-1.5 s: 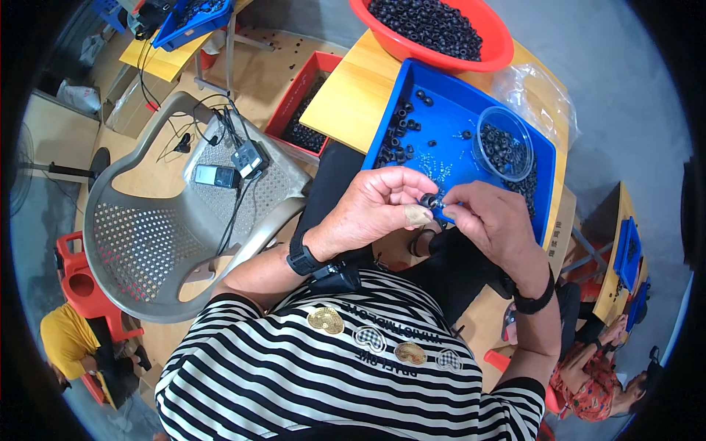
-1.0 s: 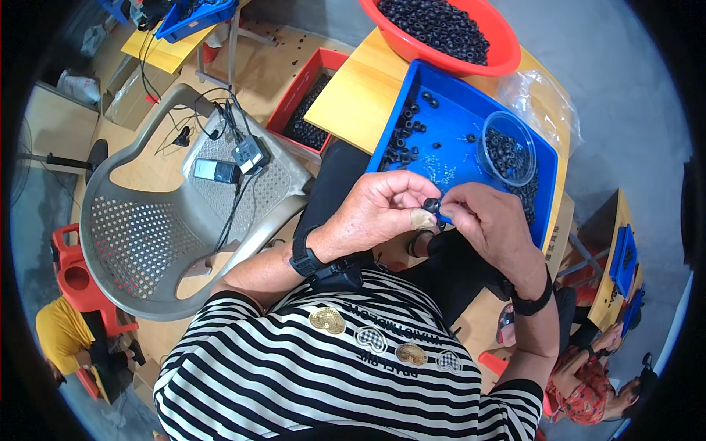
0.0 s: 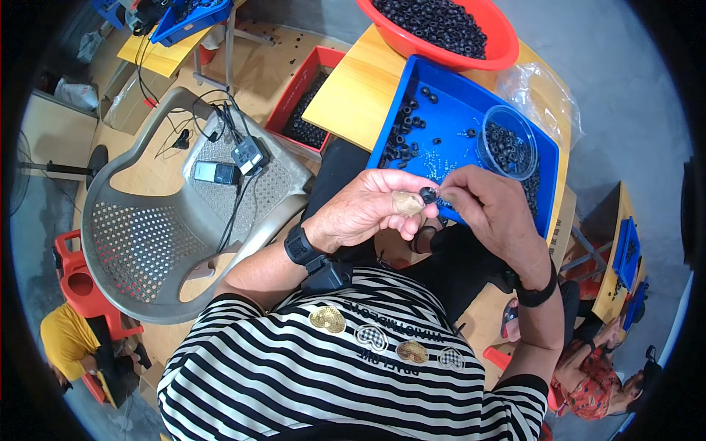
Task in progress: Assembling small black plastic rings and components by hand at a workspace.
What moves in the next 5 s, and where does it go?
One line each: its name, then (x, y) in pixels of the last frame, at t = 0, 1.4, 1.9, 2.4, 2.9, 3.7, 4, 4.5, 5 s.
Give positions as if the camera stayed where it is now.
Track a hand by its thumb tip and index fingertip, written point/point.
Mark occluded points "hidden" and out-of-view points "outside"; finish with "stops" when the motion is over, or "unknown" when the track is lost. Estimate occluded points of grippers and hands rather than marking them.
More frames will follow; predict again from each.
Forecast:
small black plastic insert: hidden (456, 190) (457, 188) (439, 192) (445, 194) (443, 191) (438, 193) (433, 195) (423, 196)
right hand: (450, 194)/(451, 187) (464, 191)/(451, 184) (472, 190)/(454, 174) (443, 200)/(439, 180) (444, 206)/(451, 189) (447, 201)/(450, 185) (441, 203)/(442, 187) (437, 203)/(438, 188) (433, 201)/(430, 188)

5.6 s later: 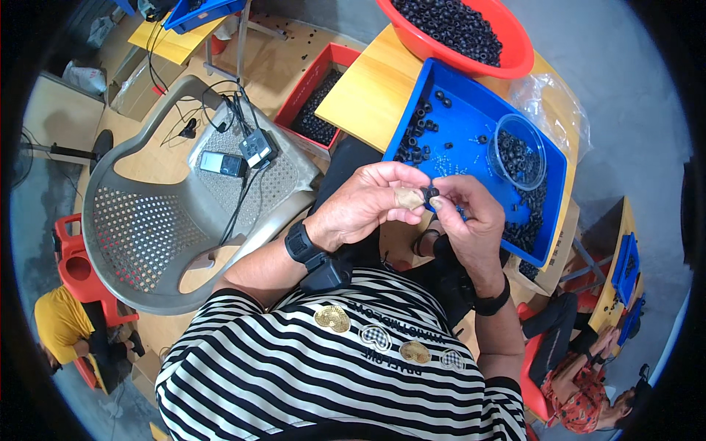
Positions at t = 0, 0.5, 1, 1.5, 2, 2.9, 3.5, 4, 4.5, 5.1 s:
black plastic ring: (429, 193) (429, 199) (433, 197) (431, 194) (434, 204) stops
left hand: (413, 192)/(426, 181) (419, 199)/(431, 191) (419, 190)/(430, 187) (413, 191)/(424, 181) (425, 196)/(436, 196) (420, 197)/(435, 197) (423, 216)/(437, 207) (423, 211)/(438, 206) (422, 211)/(434, 212) (427, 209)/(437, 212)
right hand: (437, 201)/(438, 186) (436, 206)/(438, 194) (421, 210)/(440, 185) (428, 206)/(441, 187) (426, 207)/(437, 191) (426, 208)/(446, 185) (442, 211)/(442, 192) (445, 206)/(445, 194) (436, 212)/(439, 195) (419, 216)/(440, 194)

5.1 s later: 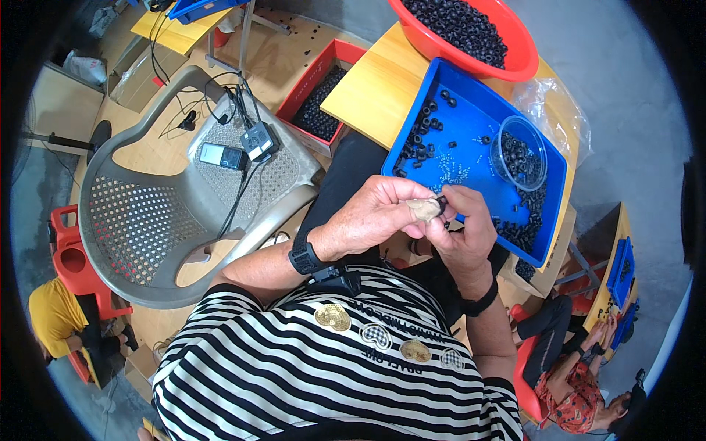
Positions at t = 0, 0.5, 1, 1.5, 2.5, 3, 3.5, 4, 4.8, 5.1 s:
black plastic ring: hidden hidden hidden hidden hidden hidden (423, 156) (431, 179) (425, 210) (418, 200)
left hand: (432, 206)/(442, 209) (435, 219)/(441, 215) (438, 214)/(445, 211) (440, 223)/(450, 212) (407, 190)/(417, 190) (410, 190)/(419, 191) unknown
right hand: (424, 213)/(445, 191) (417, 224)/(446, 197) (419, 215)/(446, 190) (436, 209)/(455, 192) (471, 181)/(466, 160) (463, 161)/(455, 144) (432, 161)/(426, 146) (435, 191)/(442, 179) (478, 187)/(473, 169) (474, 191)/(471, 176)

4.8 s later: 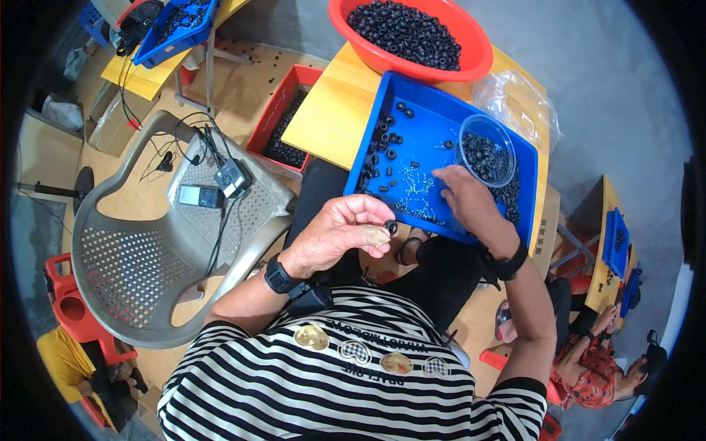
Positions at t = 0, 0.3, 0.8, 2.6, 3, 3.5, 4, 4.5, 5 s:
black plastic ring: (390, 227) (382, 218) (387, 211) (398, 201) (397, 203) (373, 194) (373, 199) (388, 203) (404, 207)
small black plastic insert: (415, 164) (415, 164) (415, 164) (415, 164) (415, 164) (415, 164) (410, 164) (409, 169) (421, 205)
left hand: (383, 233)/(390, 222) (374, 222)/(386, 207) (380, 219)/(389, 200) (390, 210)/(397, 192) (390, 213)/(400, 196) (367, 204)/(375, 183) (367, 207)/(376, 186) unknown
right hand: (447, 192)/(440, 176) (445, 196)/(439, 182) (436, 194)/(428, 187) (411, 214)/(405, 188) (413, 219)/(406, 199) (444, 200)/(442, 185) (427, 171)/(417, 159) (425, 174)/(419, 161) (434, 197)/(424, 192)

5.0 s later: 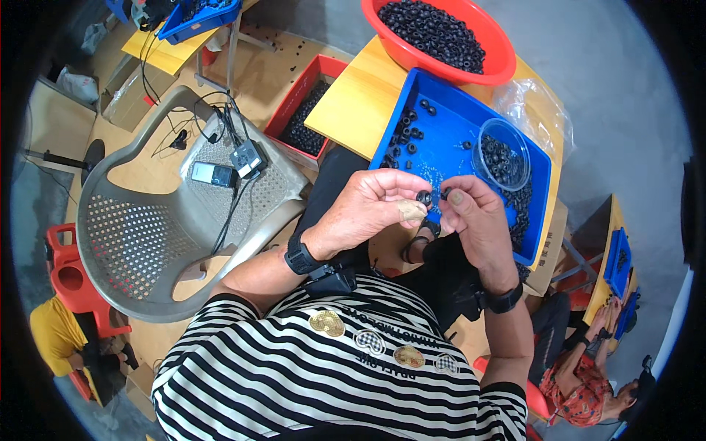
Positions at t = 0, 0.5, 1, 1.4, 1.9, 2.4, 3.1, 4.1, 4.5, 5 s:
black plastic ring: (424, 198) (424, 201) (419, 202) (417, 204) (415, 210) hidden hidden (433, 203) (437, 205) hidden
small black plastic insert: (447, 193) (436, 203) (424, 203) (421, 204) (415, 212) hidden hidden (435, 200) hidden hidden
left hand: (418, 205)/(428, 188) (418, 210)/(428, 190) (415, 212)/(423, 191) (412, 215)/(418, 192) (408, 210)/(419, 199) (413, 206)/(425, 205) (424, 200)/(432, 205) (425, 203)/(437, 211) stops
right hand: (454, 192)/(444, 186) (439, 204)/(438, 195) (431, 211)/(429, 194) (430, 210)/(428, 195) (430, 216)/(423, 199) (430, 216)/(421, 197) (415, 215)/(435, 193) (416, 213)/(438, 196) (417, 217)/(441, 198) (419, 217)/(436, 201)

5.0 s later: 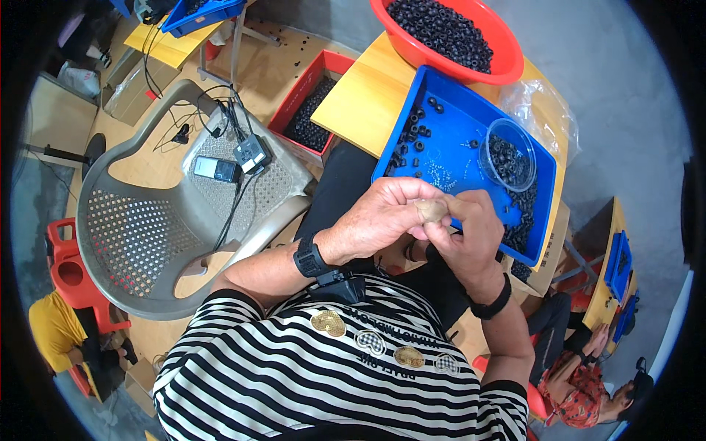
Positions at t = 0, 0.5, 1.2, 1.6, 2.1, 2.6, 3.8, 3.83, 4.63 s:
black plastic ring: (418, 146) (418, 146) (418, 146) (418, 146) (418, 146) (418, 146) (418, 146) (418, 146) (431, 188)
left hand: (437, 204)/(448, 213) (438, 197)/(445, 208) (434, 206)/(446, 203) (435, 206)/(445, 210) (435, 198)/(441, 213) (436, 189)/(444, 204) (403, 207)/(406, 224) (403, 207)/(406, 223) (405, 194)/(417, 192)
right hand: (427, 216)/(444, 200) (424, 219)/(448, 187) (433, 217)/(452, 196) (431, 215)/(453, 206) (422, 212)/(447, 203) (436, 209)/(448, 190) (434, 162)/(425, 144) (434, 160)/(423, 143) (436, 200)/(434, 172)

